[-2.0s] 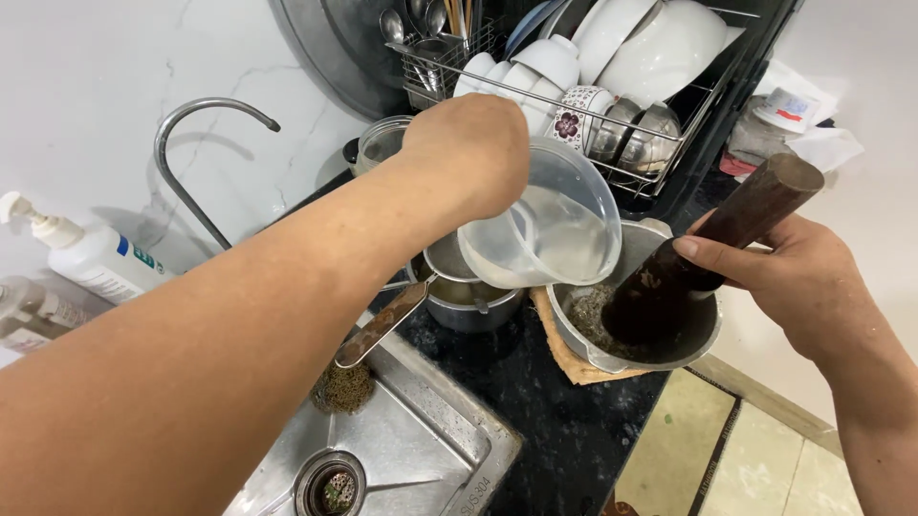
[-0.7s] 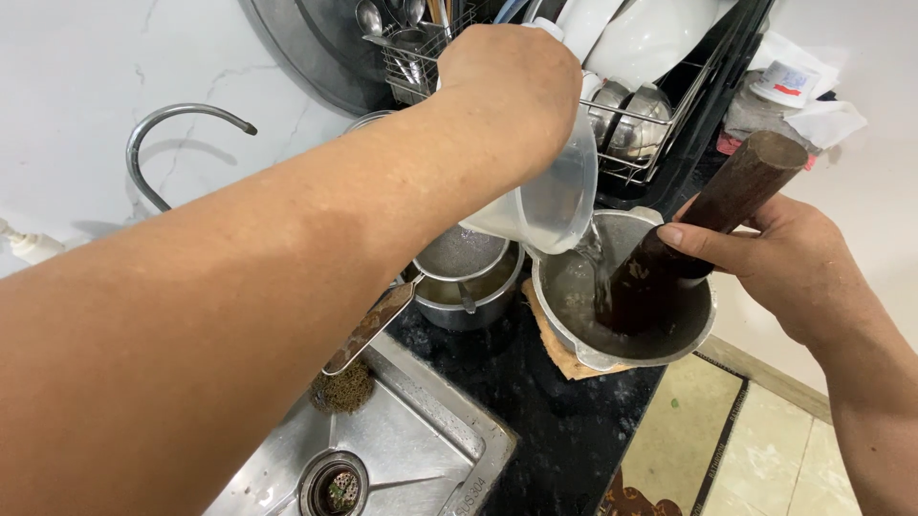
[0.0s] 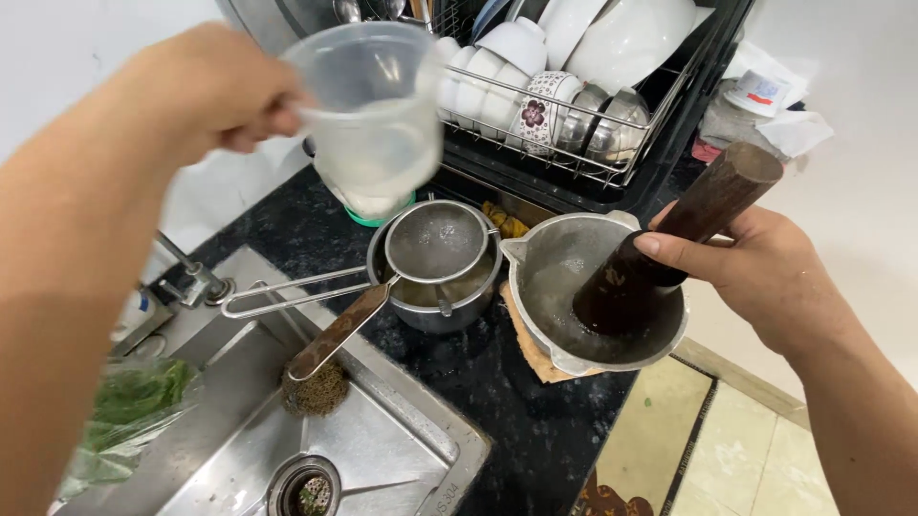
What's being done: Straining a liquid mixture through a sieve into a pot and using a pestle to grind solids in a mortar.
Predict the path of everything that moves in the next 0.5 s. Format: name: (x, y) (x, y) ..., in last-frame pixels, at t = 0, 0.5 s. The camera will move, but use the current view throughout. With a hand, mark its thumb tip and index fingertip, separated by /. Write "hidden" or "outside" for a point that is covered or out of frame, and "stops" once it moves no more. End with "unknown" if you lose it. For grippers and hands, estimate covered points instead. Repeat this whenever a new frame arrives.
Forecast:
clear plastic measuring cup: (367, 112) (251, 217)
left hand: (294, 87)/(302, 113) (198, 231)/(202, 248)

